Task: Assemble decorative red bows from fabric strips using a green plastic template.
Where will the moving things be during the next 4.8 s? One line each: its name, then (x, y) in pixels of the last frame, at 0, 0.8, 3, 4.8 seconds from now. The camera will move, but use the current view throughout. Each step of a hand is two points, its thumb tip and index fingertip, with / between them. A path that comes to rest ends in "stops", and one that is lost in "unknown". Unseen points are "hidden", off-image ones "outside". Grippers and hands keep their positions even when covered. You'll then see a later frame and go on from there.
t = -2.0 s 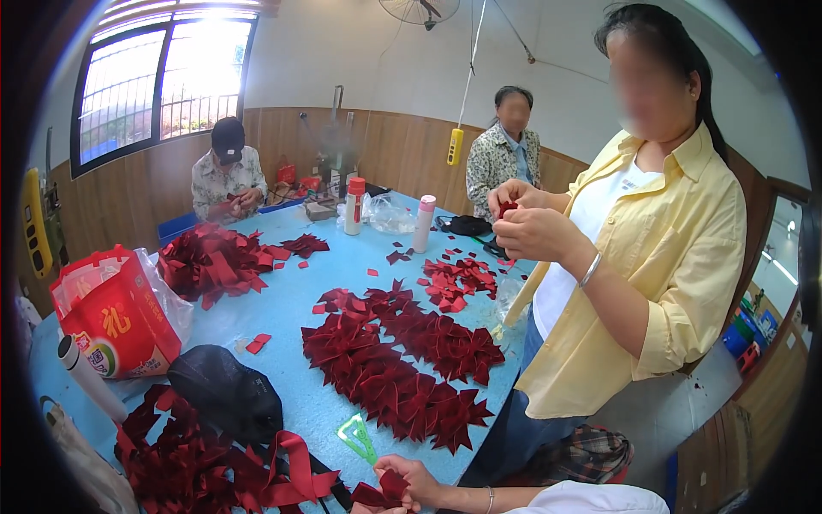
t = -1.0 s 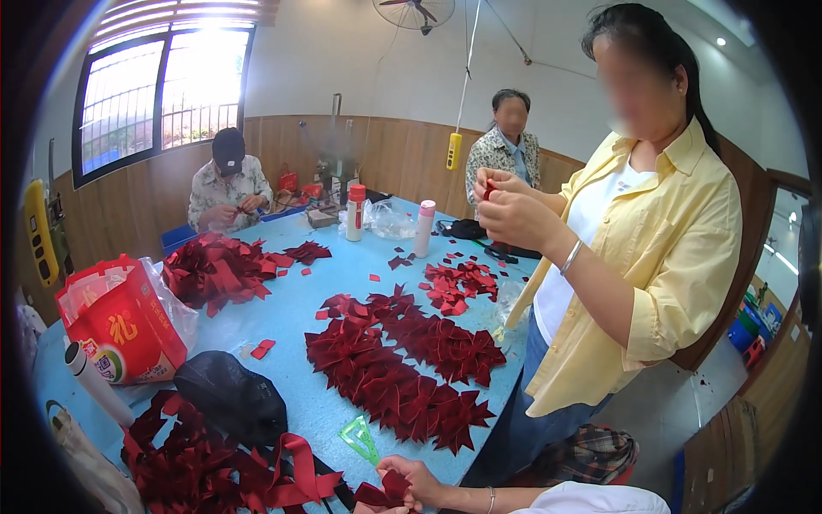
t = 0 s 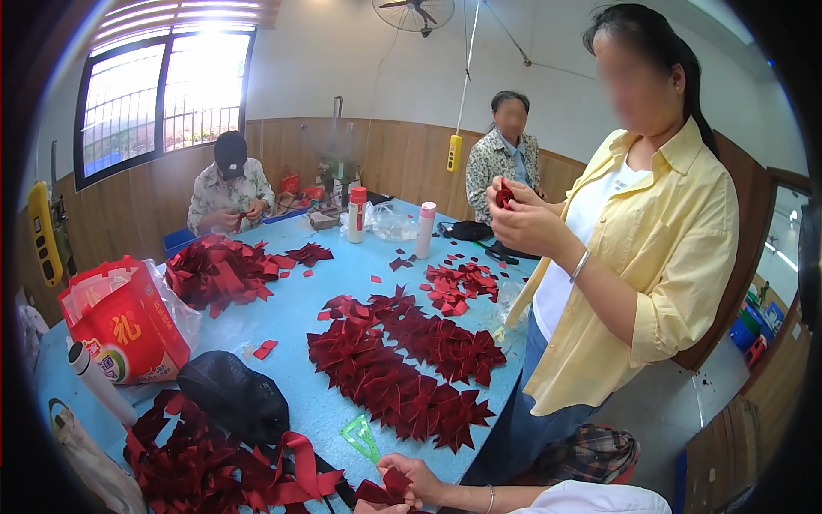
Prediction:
right hand: (388, 482)/(380, 467) (385, 482)/(380, 468) (381, 473)/(375, 466) (377, 469)/(372, 466)

